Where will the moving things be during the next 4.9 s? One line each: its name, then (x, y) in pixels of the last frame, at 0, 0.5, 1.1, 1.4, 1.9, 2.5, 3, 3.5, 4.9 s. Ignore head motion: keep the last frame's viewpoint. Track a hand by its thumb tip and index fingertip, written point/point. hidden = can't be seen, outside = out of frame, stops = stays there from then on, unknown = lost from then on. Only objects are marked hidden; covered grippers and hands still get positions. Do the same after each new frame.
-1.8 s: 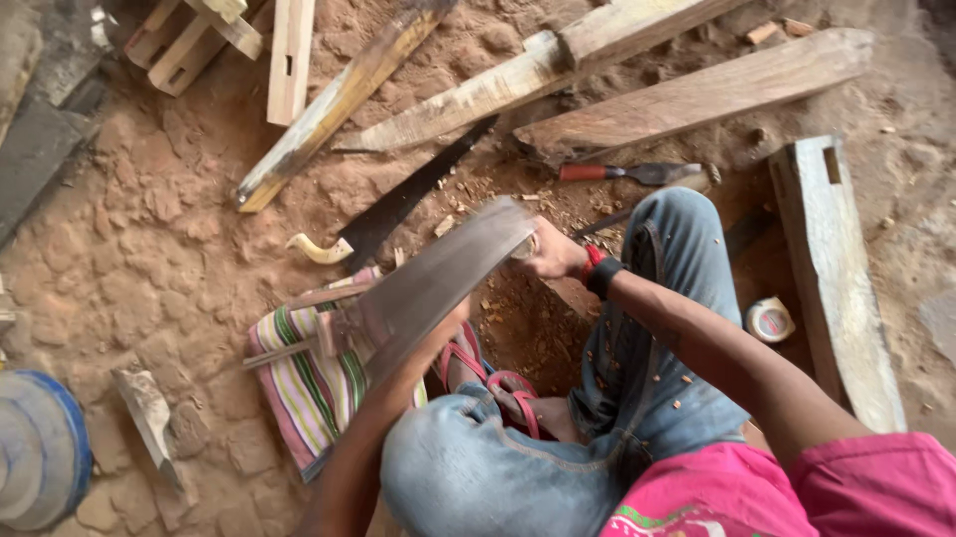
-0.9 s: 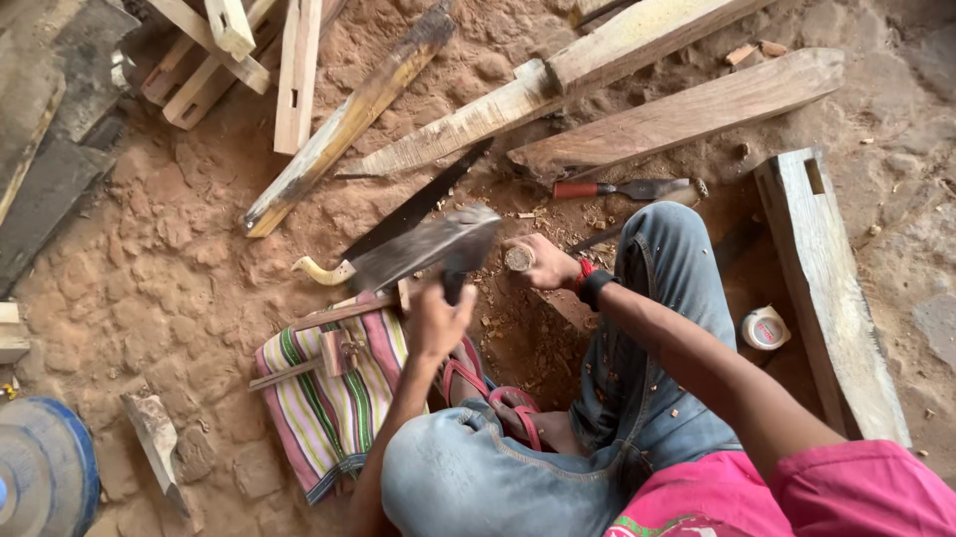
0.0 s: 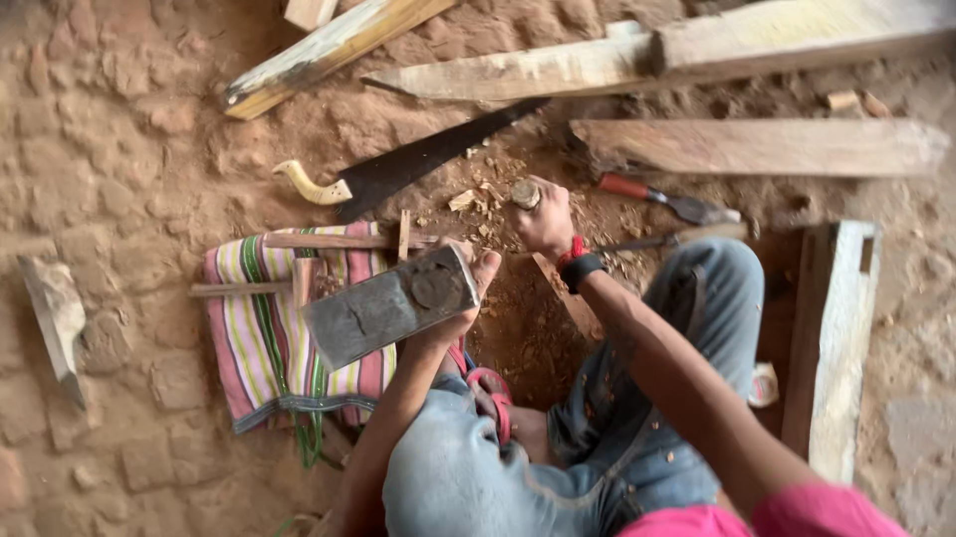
steel adze with dark handle: (393, 306) (364, 315) (337, 280) (345, 289) (327, 287) (325, 275) (358, 279) (219, 455) (368, 408)
mortise chisel with wooden handle: (527, 197) (527, 202) (584, 207) (570, 206) (569, 202) (559, 224) (564, 232) (551, 253) (539, 254)
left hand: (481, 262)/(483, 254) (475, 271)/(453, 286) (438, 243)/(427, 265) (443, 244)/(432, 271) (427, 237)/(415, 266) (425, 232)/(415, 259) (462, 245)/(454, 259) (391, 306)/(370, 280) (440, 285)/(435, 263)
right hand: (505, 196)/(514, 188) (497, 181)/(497, 170) (558, 206)/(570, 203) (541, 210)/(549, 217) (537, 202)/(549, 210) (539, 209)/(549, 219) (546, 254)/(546, 242) (531, 274)/(534, 226) (520, 271)/(516, 223)

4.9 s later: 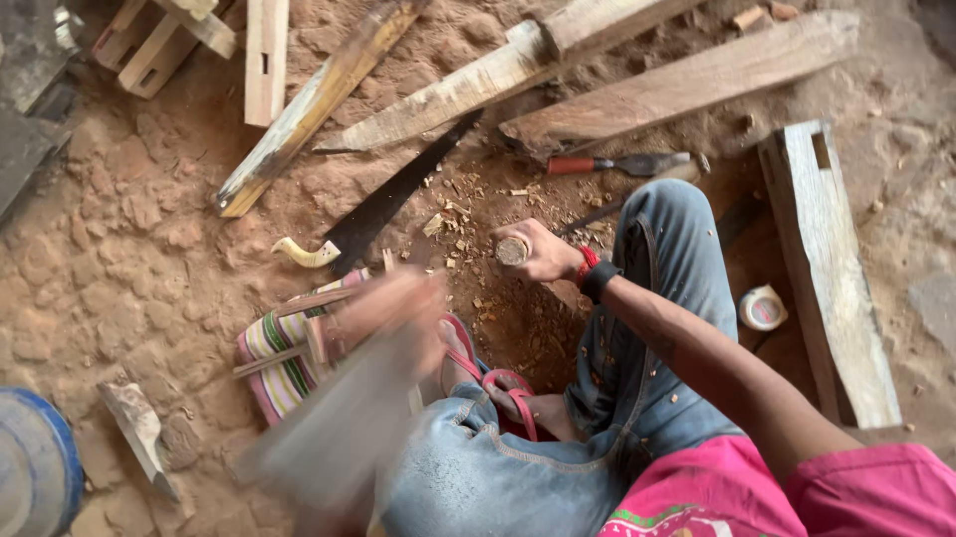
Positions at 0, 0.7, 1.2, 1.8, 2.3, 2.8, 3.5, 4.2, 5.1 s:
steel adze with dark handle: (344, 418) (464, 263) (473, 258) (477, 242) (395, 301) (388, 325) (378, 325) (336, 349) (350, 334)
mortise chisel with wooden handle: (512, 251) (519, 247) (520, 246) (521, 246) (510, 240) (454, 170) (465, 179) (500, 192) (505, 196)
left hand: (381, 299)/(372, 283) (461, 279)/(456, 268) (468, 270)/(460, 257) (471, 275)/(466, 259) (454, 266)/(454, 244) (450, 283)/(450, 261) (428, 256)/(420, 240) (400, 273)/(402, 288) (421, 266)/(421, 284)
right hand: (498, 271)/(485, 229) (499, 257)/(486, 231) (498, 267)/(483, 240) (498, 265)/(484, 220) (495, 255)/(500, 258) (414, 171)/(428, 157) (437, 185)/(448, 167) (494, 214)/(507, 204) (475, 210)/(487, 202)

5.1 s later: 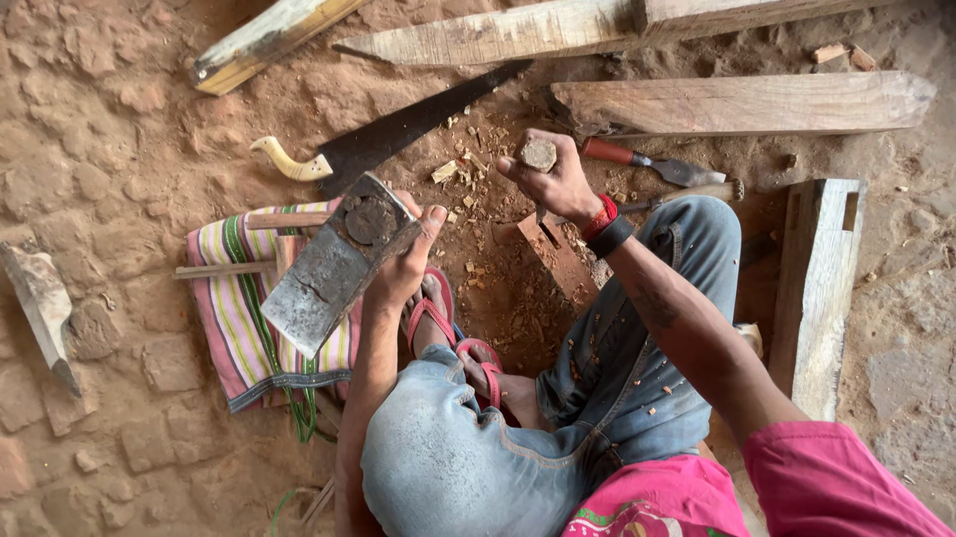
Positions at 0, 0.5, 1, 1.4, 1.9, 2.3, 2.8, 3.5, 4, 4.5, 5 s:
steel adze with dark handle: (341, 264) (327, 262) (320, 260) (340, 272) (506, 248) (516, 245) (492, 241) (483, 260) (491, 225) (486, 242) (476, 248)
mortise chisel with wooden handle: (539, 161) (496, 174) (496, 159) (534, 211) hidden hidden hidden hidden hidden hidden hidden
left hand: (439, 212)/(431, 230) (429, 211)/(420, 227) (424, 208)/(409, 222) (443, 217)/(430, 216) (516, 246)/(515, 223) (526, 229)/(513, 219) (503, 250)/(505, 239) (510, 256)/(507, 218) (488, 236)/(494, 225) (490, 244)/(495, 233) (486, 250)/(492, 233)
right hand: (504, 166)/(517, 161) (474, 181)/(479, 177) (477, 171)/(474, 145) (523, 234)/(516, 223) (547, 264)/(516, 221) (539, 260)/(519, 219) (533, 250)/(516, 204) (535, 258)/(509, 229) (519, 249)/(506, 199) (518, 244)/(507, 205) (521, 249)/(504, 196)

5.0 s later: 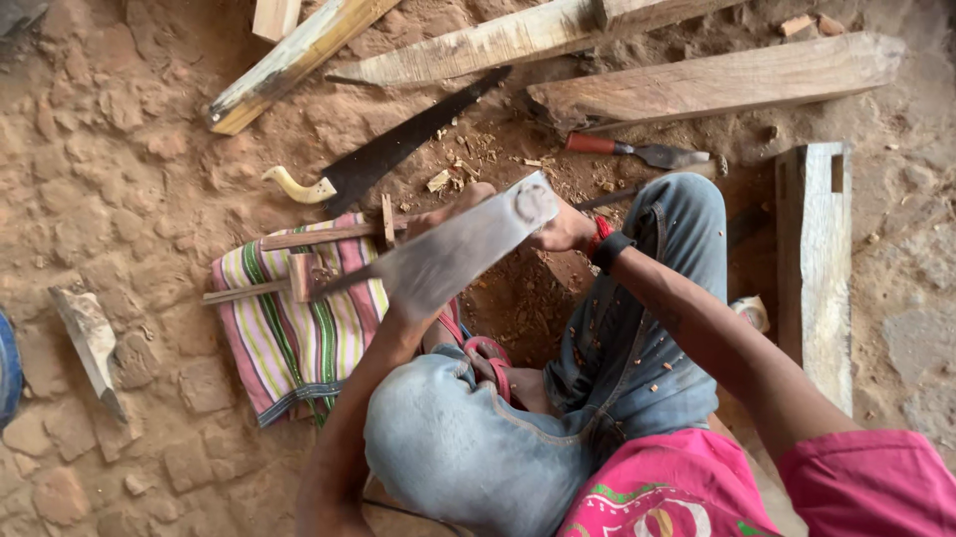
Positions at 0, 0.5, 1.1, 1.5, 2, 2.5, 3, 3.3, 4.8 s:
steel adze with dark handle: (466, 243) (462, 244) (384, 247) (377, 264) (377, 291) (377, 258) (356, 243) (357, 250) (500, 218)
mortise chisel with wooden handle: hidden hidden (511, 203) (523, 191) (487, 157) (471, 149) (546, 173) (545, 166) (554, 222)
left hand: (477, 245)/(479, 227) (486, 225)/(484, 205) (428, 185)/(427, 190) (446, 210)/(445, 208) (451, 222)/(451, 210) (447, 213)/(449, 194) (433, 198)/(438, 206) (439, 199)/(438, 215) (475, 227)/(466, 234)
right hand: (514, 243)/(493, 195) (506, 229)/(501, 210) (495, 216)/(493, 205) (493, 176)/(495, 179) (451, 147)/(463, 136) (442, 143)/(445, 109) (518, 179)/(526, 181) (516, 169)/(527, 170) (551, 243)/(527, 211)

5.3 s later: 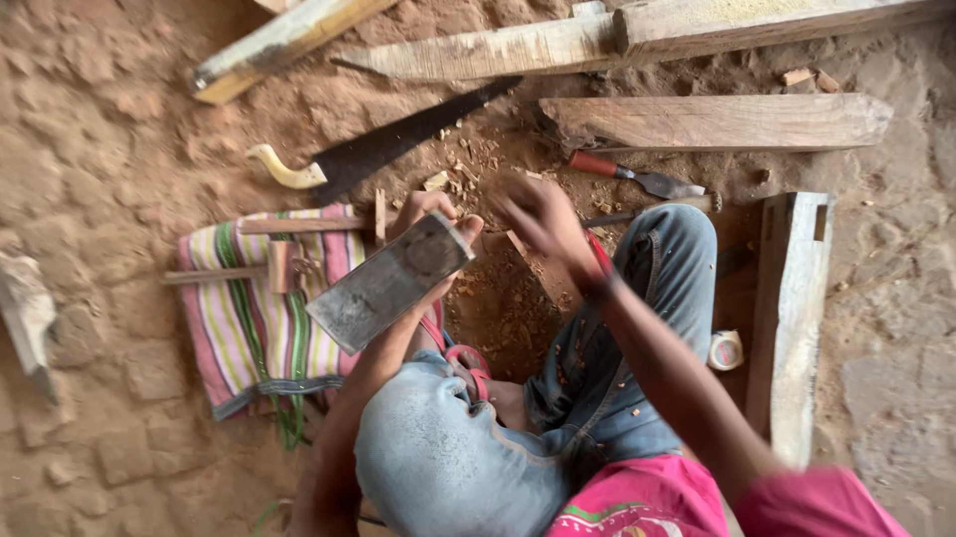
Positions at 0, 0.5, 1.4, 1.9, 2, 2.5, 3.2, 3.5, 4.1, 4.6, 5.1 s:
steel adze with dark handle: (388, 282) (388, 276) (373, 299) (398, 305) (398, 300) (404, 297) (391, 286) (390, 287) (390, 296) (387, 282) (448, 234)
mortise chisel with wooden handle: (515, 201) (514, 195) (518, 197) (570, 274) (580, 294) (512, 178) (595, 195) (582, 183) (567, 206) (560, 234) (550, 239)
left hand: (470, 217)/(453, 214) (468, 215)/(443, 212) (453, 227)/(431, 228) (474, 221)/(448, 223) (479, 222)/(451, 226) (480, 219)/(452, 216) (470, 210)/(449, 217) (469, 213)/(448, 219) (477, 220)/(447, 223) (474, 224)/(460, 215) (515, 248)/(513, 197)
right hand: (506, 205)/(499, 192) (466, 152)/(479, 162) (493, 205)/(494, 194) (558, 286)/(564, 282) (568, 315)/(576, 308) (491, 192)/(495, 164) (582, 168)/(585, 164) (557, 184)/(572, 160) (538, 202)/(540, 203) (533, 254)/(535, 247) (530, 259)/(531, 224)

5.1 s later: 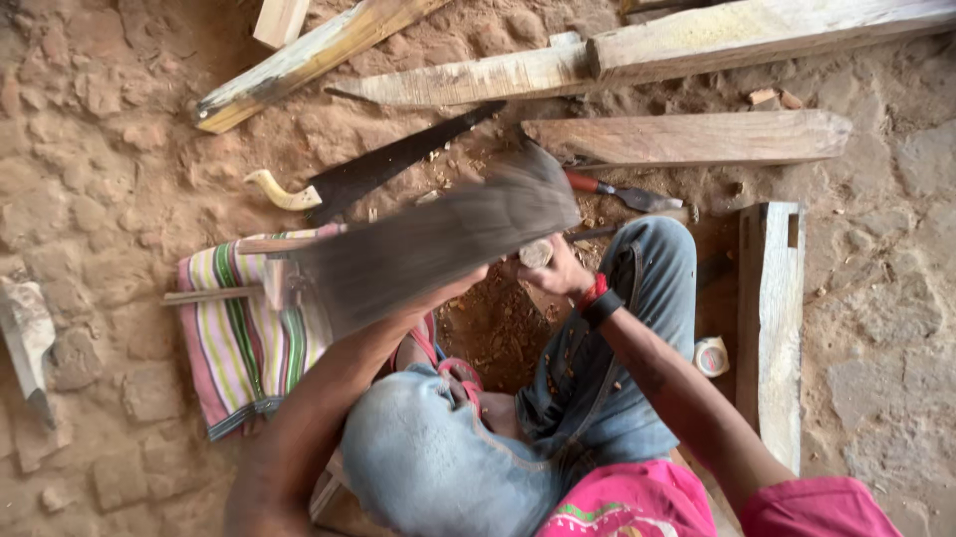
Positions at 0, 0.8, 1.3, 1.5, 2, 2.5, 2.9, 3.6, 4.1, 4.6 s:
steel adze with dark handle: (433, 246) (486, 238) (504, 249) (486, 215) (495, 212) (382, 269) (380, 265) (375, 285) (347, 279) (394, 284)
mortise chisel with wooden handle: (536, 254) (536, 254) (536, 254) (535, 254) (539, 254) (500, 205) (566, 294) (483, 176) (503, 191) (549, 205)
left hand: (497, 257)/(493, 210) (498, 265)/(494, 257) (504, 241)/(510, 222) (486, 251)/(486, 229) (485, 266)/(483, 238) (467, 241)/(461, 222) (467, 229)/(455, 215) (460, 226)/(439, 228) (435, 209)/(415, 221) (469, 230)/(455, 219)
right hand: (517, 273)/(518, 240) (508, 271)/(513, 218) (512, 269)/(505, 249) (512, 266)/(509, 234) (513, 262)/(507, 226) (471, 216)/(470, 198) (555, 297)/(547, 278) (449, 180)/(460, 154) (474, 175)/(488, 175) (524, 205)/(529, 211)

